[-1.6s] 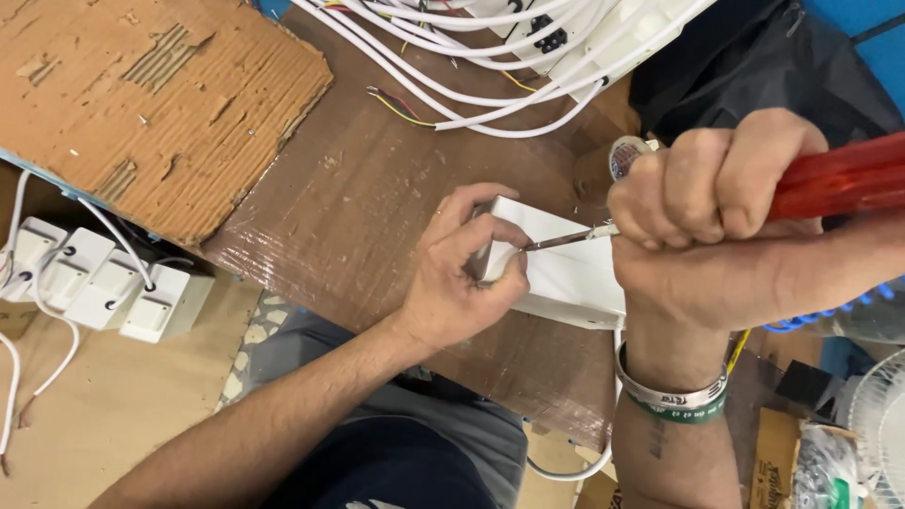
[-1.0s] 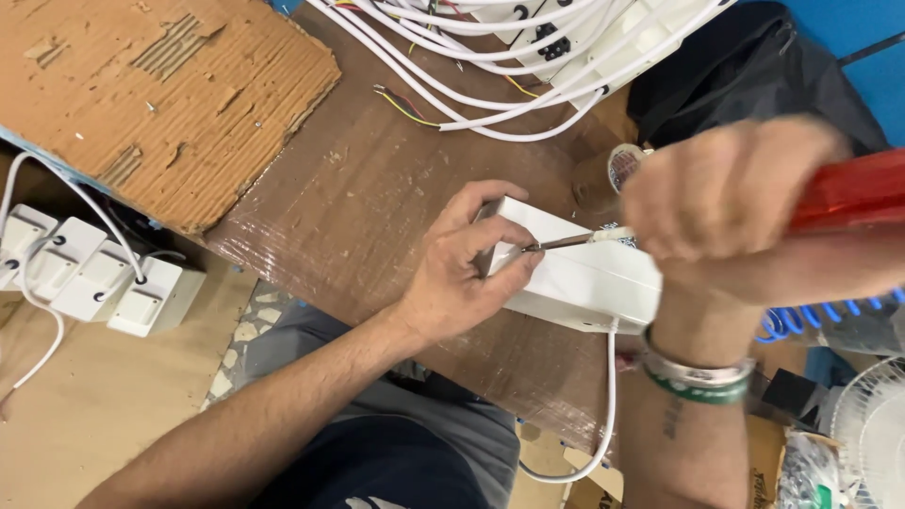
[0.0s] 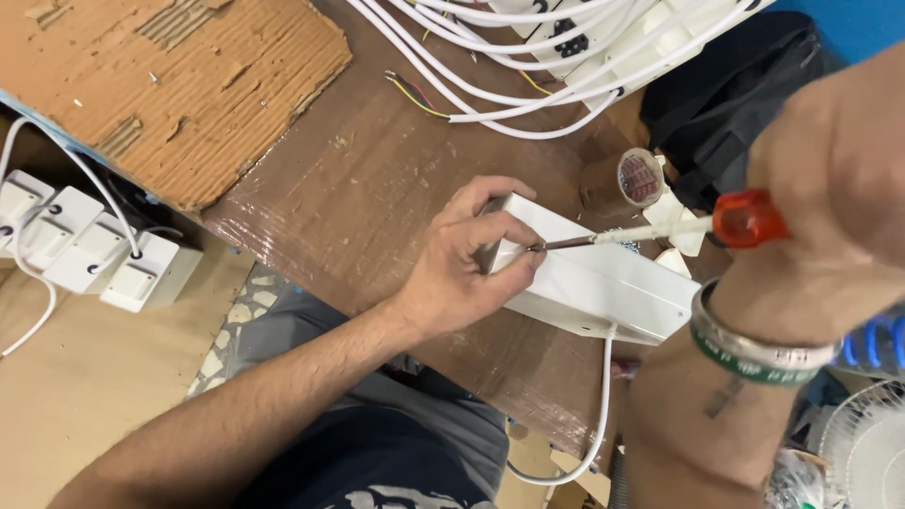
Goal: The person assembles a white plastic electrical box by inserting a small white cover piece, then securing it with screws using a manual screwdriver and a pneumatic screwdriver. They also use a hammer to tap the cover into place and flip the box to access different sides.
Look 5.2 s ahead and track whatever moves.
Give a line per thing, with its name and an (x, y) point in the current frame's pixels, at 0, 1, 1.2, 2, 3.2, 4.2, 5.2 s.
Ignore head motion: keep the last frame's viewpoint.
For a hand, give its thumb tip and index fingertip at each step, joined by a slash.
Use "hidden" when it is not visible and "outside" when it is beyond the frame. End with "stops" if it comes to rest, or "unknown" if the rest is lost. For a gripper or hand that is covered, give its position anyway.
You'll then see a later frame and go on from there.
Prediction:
white electrical box with cable: (591, 274) (599, 278) (597, 279) (596, 280) (592, 290) (583, 291) (589, 300)
red-handled screwdriver: (742, 221) (744, 199) (747, 193) (705, 164) (611, 191) (796, 245) (810, 282)
left hand: (533, 264)/(534, 254) (540, 263)/(543, 255) (540, 266)/(541, 258) (545, 258)/(544, 253) (548, 268)/(549, 256) (538, 289)/(542, 261) (545, 283)/(541, 264)
right hand: (879, 204)/outside (858, 65)/(798, 106) outside (891, 218)/(826, 205) (653, 319)/(628, 310) outside/(872, 173) outside/(872, 249)

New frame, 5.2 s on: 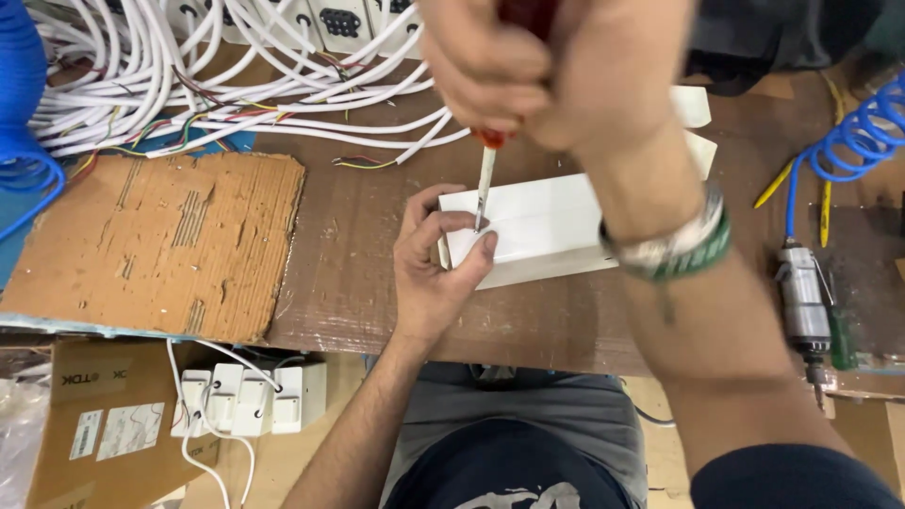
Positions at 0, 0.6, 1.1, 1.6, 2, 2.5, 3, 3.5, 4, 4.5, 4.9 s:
white electrical box with cable: (566, 226) (555, 228) (563, 222) (566, 226) (559, 229) (573, 235) (573, 235) (572, 237) (531, 324) (489, 258) (499, 201)
red-handled screwdriver: (492, 134) (519, 138) (469, 128) (644, 109) (715, 310) (722, 322) (656, 410) (770, 321) (682, 316) (663, 246) (643, 228)
left hand: (496, 240)/(481, 228) (494, 245)/(479, 228) (480, 245)/(467, 226) (470, 242)/(474, 230) (464, 236)/(457, 234) (367, 248)/(363, 244) (337, 243)/(339, 231) (483, 302)/(458, 208) (462, 411)/(461, 378) (491, 378)/(464, 318) (488, 316)/(467, 254)
right hand: outside/(525, 80) (567, 52)/(563, 52) outside/(455, 45) outside (839, 266)/(831, 290) (795, 277)/(790, 298) (662, 436)/(664, 444) (722, 327)/(727, 345) (646, 350)/(647, 350) (638, 255)/(647, 260) (621, 249)/(646, 238)

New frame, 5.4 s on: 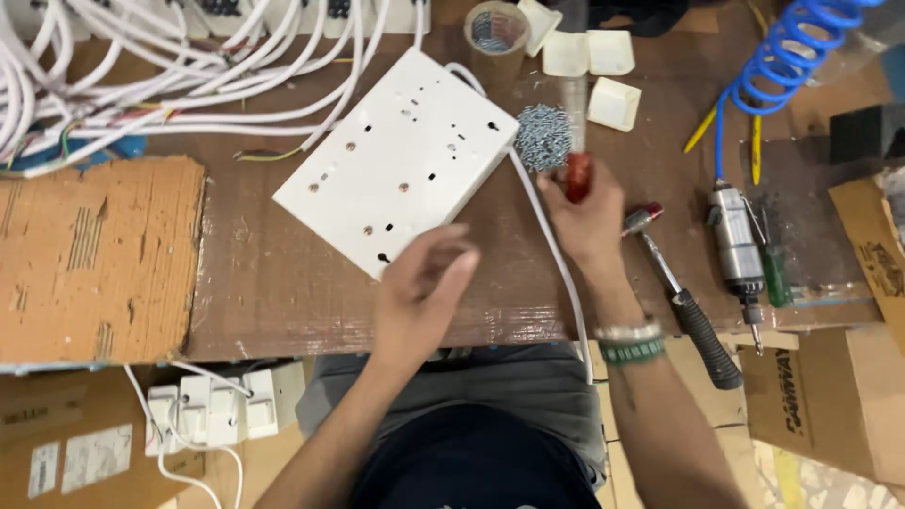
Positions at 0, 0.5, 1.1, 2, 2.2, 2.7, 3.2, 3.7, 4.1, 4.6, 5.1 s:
white electrical box with cable: (397, 163) (397, 163) (397, 163) (397, 163) (397, 163) (397, 163) (397, 163) (421, 157) (421, 161) (425, 158) (426, 152)
red-handled screwdriver: (577, 163) (566, 216) (562, 324) (541, 324) (527, 318) (510, 312) (507, 316) (510, 318) (516, 326) (522, 329) (508, 327)
small metal screw: hidden (505, 231) (442, 242) (441, 252) (430, 247) (410, 245) (408, 248) hidden hidden hidden hidden
left hand: (481, 260)/(467, 230) (496, 233)/(498, 231) (429, 244)/(439, 240) (431, 250)/(438, 247) (420, 250)/(430, 243) (407, 253)/(415, 254) (422, 266)/(429, 276) (437, 171)/(403, 126) (436, 174)/(408, 128) (434, 180)/(412, 137) (434, 179)/(414, 134)
right hand: (538, 182)/(562, 176) (505, 234)/(542, 237) (572, 349)/(573, 314) (562, 332)/(549, 317) (531, 333)/(527, 310) (515, 324)/(510, 307) (505, 337)/(522, 313) (512, 334)/(520, 319) (516, 355)/(528, 332) (528, 312)/(530, 342) (507, 346)/(511, 322)

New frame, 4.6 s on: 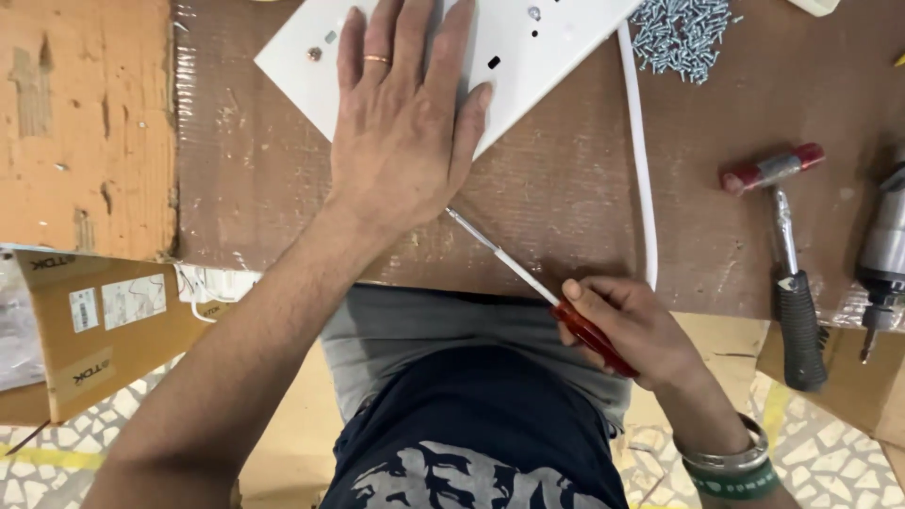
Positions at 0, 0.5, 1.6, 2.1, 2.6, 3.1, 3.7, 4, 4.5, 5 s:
white electrical box with cable: (481, 45) (484, 37) (476, 35) (458, 43) (451, 43) (504, 12) (509, 12) (449, 38) stops
red-handled screwdriver: (563, 310) (545, 304) (514, 300) (525, 317) (512, 303) (720, 268) (718, 233) stops
silver pneumatic screwdriver with blue hose: (887, 243) (887, 243) (887, 243) (887, 243) (887, 243) (887, 243) outside (848, 309) (550, 370) (550, 345)
left hand: (487, 87)/(465, 4) (489, 86)/(470, 0) (470, 71)/outside (483, 61)/outside (478, 53)/outside (523, 70)/outside (532, 72)/outside (624, 369)/(616, 219) (488, 345)/(507, 321) (451, 267)/(457, 245)
right hand: (575, 286)/(566, 320) (538, 321)/(550, 293) (520, 312)/(514, 315) (526, 352)/(531, 314) (510, 333)/(516, 297) (709, 306)/(752, 273) outside outside/(889, 260) (544, 422)/(546, 331) (560, 315)/(525, 325)

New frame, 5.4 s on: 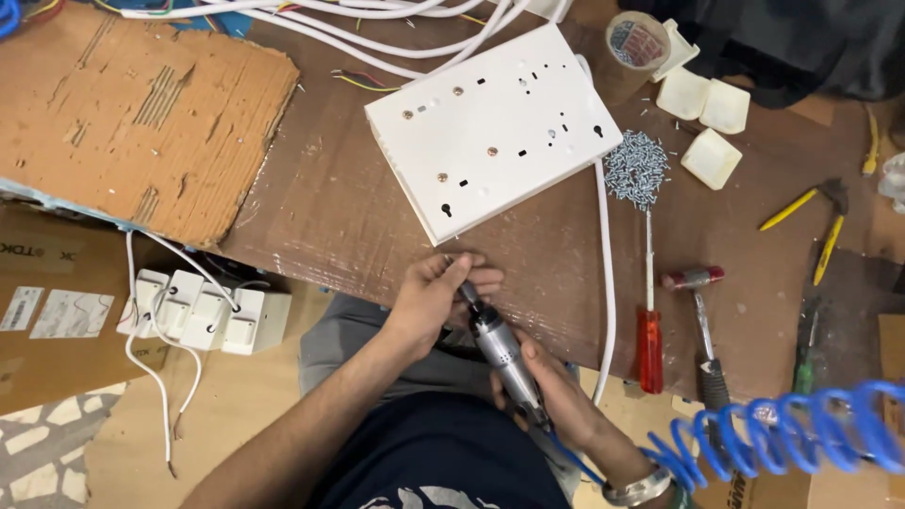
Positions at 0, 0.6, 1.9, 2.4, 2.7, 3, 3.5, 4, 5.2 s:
white electrical box with cable: (492, 134) (498, 132) (496, 201) (498, 202) (504, 206) (504, 216) (505, 221) (502, 217) (529, 229)
silver pneumatic screwdriver with blue hose: (506, 361) (541, 383) (527, 386) (530, 388) (536, 390) (525, 392) (513, 397) (513, 390) (839, 297)
left hand: (463, 261)/(480, 262) (542, 87)/(471, 59) (514, 157)/(449, 128) (517, 154)/(450, 126) (475, 199)/(449, 138) (487, 197)/(431, 155) (488, 188)/(428, 146) (485, 181)/(426, 153) (491, 190)/(447, 170)
right hand: (527, 341)/(495, 323) (561, 389)/(543, 366) (539, 413)/(523, 375) (533, 419)/(522, 374) (553, 403)/(521, 380) (543, 406)/(511, 389) (533, 417)/(514, 399) (534, 413)/(514, 391) (752, 309)/(803, 294)

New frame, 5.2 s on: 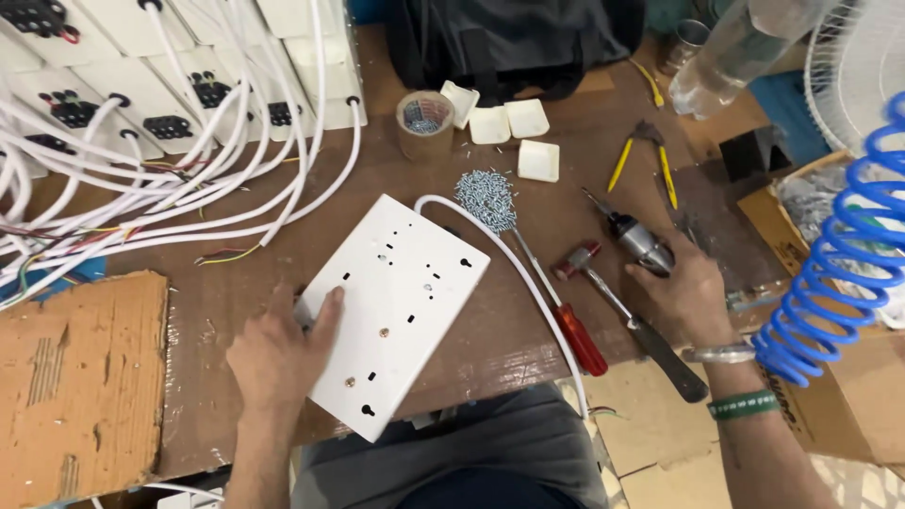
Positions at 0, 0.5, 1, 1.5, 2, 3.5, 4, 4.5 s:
white electrical box with cable: (387, 315) (380, 316) (363, 320) (352, 310) (340, 296) stops
silver pneumatic screwdriver with blue hose: (641, 243) (612, 249) (550, 282) stops
left hand: (341, 300)/(303, 300) (331, 299)/(293, 309) (275, 311)/(248, 299) (281, 337)/(221, 324) (265, 300)/(218, 293) stops
right hand: (628, 272)/(657, 238) (618, 273)/(642, 236) (536, 275)/(551, 214) (417, 343)/(455, 251) (386, 340)/(448, 260) (418, 337)/(456, 268) stops

